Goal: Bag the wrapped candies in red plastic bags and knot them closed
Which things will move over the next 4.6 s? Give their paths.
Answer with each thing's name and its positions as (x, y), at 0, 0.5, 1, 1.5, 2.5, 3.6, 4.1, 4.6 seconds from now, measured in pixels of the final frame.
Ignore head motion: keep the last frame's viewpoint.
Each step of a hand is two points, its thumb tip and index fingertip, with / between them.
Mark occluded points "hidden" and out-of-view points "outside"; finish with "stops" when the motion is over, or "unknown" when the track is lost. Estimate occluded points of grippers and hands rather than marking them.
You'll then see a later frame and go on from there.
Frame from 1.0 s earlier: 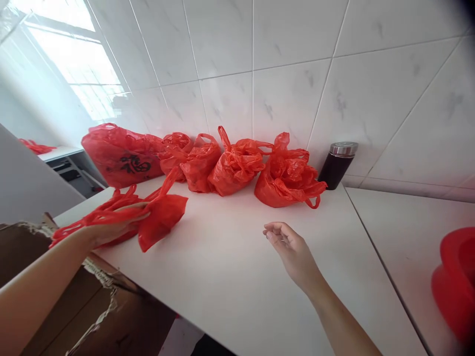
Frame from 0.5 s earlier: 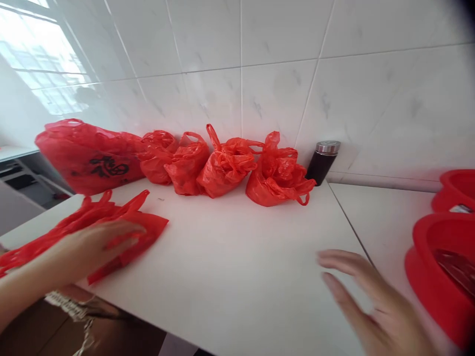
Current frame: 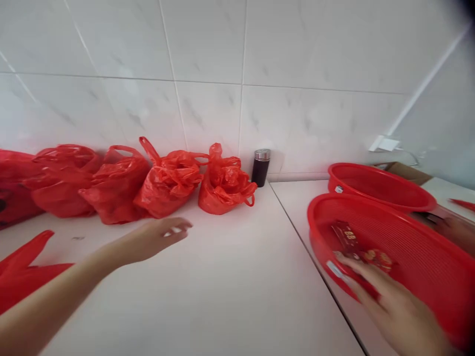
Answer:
small red plastic bag: (226, 173) (226, 173) (222, 166) (233, 193) (214, 277) (196, 264) (205, 260) (223, 250)
left hand: (185, 236)/(190, 229) (227, 206)/(229, 198) (221, 205)/(228, 203) (216, 198)/(230, 190) (187, 249)/(196, 246) unknown
right hand: (349, 282)/(342, 263) (273, 207)/(268, 202) (239, 159)/(236, 158) (279, 195)/(280, 194) (246, 275)/(253, 289) (223, 290)/(208, 281) (255, 269)/(248, 255) (246, 255)/(244, 254)

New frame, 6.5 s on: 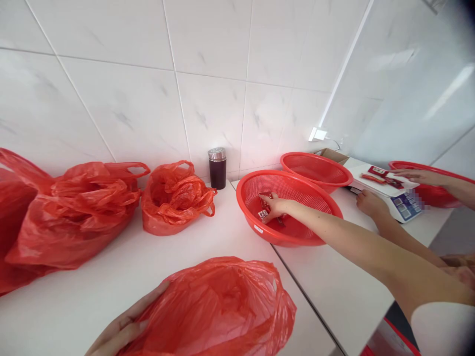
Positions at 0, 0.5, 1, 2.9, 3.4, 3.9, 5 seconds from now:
small red plastic bag: hidden (216, 308) (212, 311) (196, 287) (196, 290) (196, 293) (190, 304)
bunch of red wrapped candies: (269, 202) (264, 204) (259, 193) (205, 278) stops
small dark red wrapped candies: (264, 215) (264, 215) (264, 215) (267, 208) hidden hidden (191, 319)
right hand: (338, 208)/(336, 193) (335, 196)/(333, 194) (251, 190)/(253, 191) (261, 209)/(260, 199) unknown

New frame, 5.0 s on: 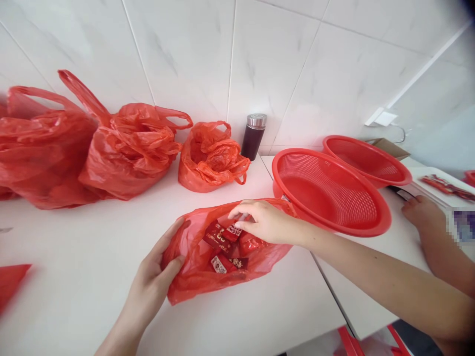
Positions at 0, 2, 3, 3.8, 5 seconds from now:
small red plastic bag: (226, 252) (228, 260) (177, 240) (196, 256) (224, 219)
right hand: (239, 224)/(230, 224) (350, 104)/(349, 83) (224, 252)/(217, 238) (214, 253)/(207, 205) (262, 217)/(264, 213)

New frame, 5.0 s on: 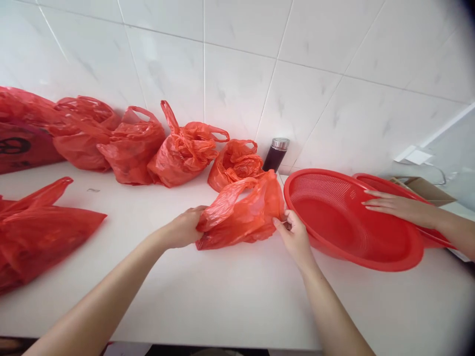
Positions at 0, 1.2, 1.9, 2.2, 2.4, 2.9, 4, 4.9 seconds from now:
small red plastic bag: (241, 213) (223, 220) (237, 211) (239, 204) (226, 206) (219, 216) (215, 229) (223, 233)
left hand: (204, 234)/(214, 222) (209, 203)/(210, 212) (245, 195)/(234, 176) (225, 145)/(226, 164) (231, 148)/(218, 156) (256, 157)/(255, 181) (202, 188)/(206, 195) unknown
right hand: (273, 218)/(275, 217) (244, 229)/(245, 219) (262, 175)/(267, 173) (293, 149)/(293, 149) (285, 144)/(285, 148) (246, 154)/(238, 154) (239, 207)/(244, 223) (246, 215)/(250, 218)

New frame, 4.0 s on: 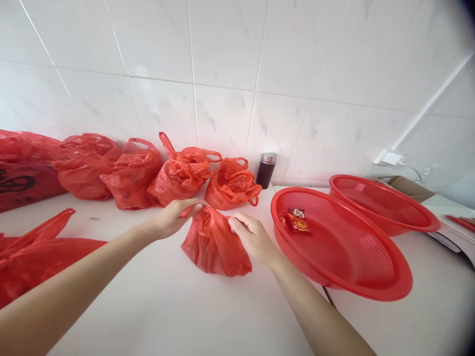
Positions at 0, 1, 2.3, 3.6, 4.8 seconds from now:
small red plastic bag: (214, 243) (223, 248) (217, 252) (215, 253) (200, 251)
right hand: (234, 220)/(240, 235) (243, 228)/(247, 231) (222, 249)/(228, 233) (232, 242)/(223, 234) (234, 251)/(242, 268)

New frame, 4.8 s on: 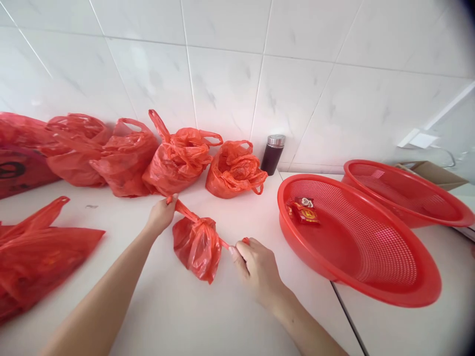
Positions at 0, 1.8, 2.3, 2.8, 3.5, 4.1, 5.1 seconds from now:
large flat red bag: (37, 262) (31, 286) (10, 269) (21, 285) (21, 285) hidden hidden
small red plastic bag: (241, 171) (241, 171) (241, 171) (241, 171) (248, 137) (290, 39) (266, 193)
right hand: (235, 246)/(244, 264) (228, 237)/(228, 233) (223, 242)/(221, 243) (236, 204)/(231, 205) (267, 122)/(263, 120) (333, 84)/(344, 49) (323, 166)/(305, 139)

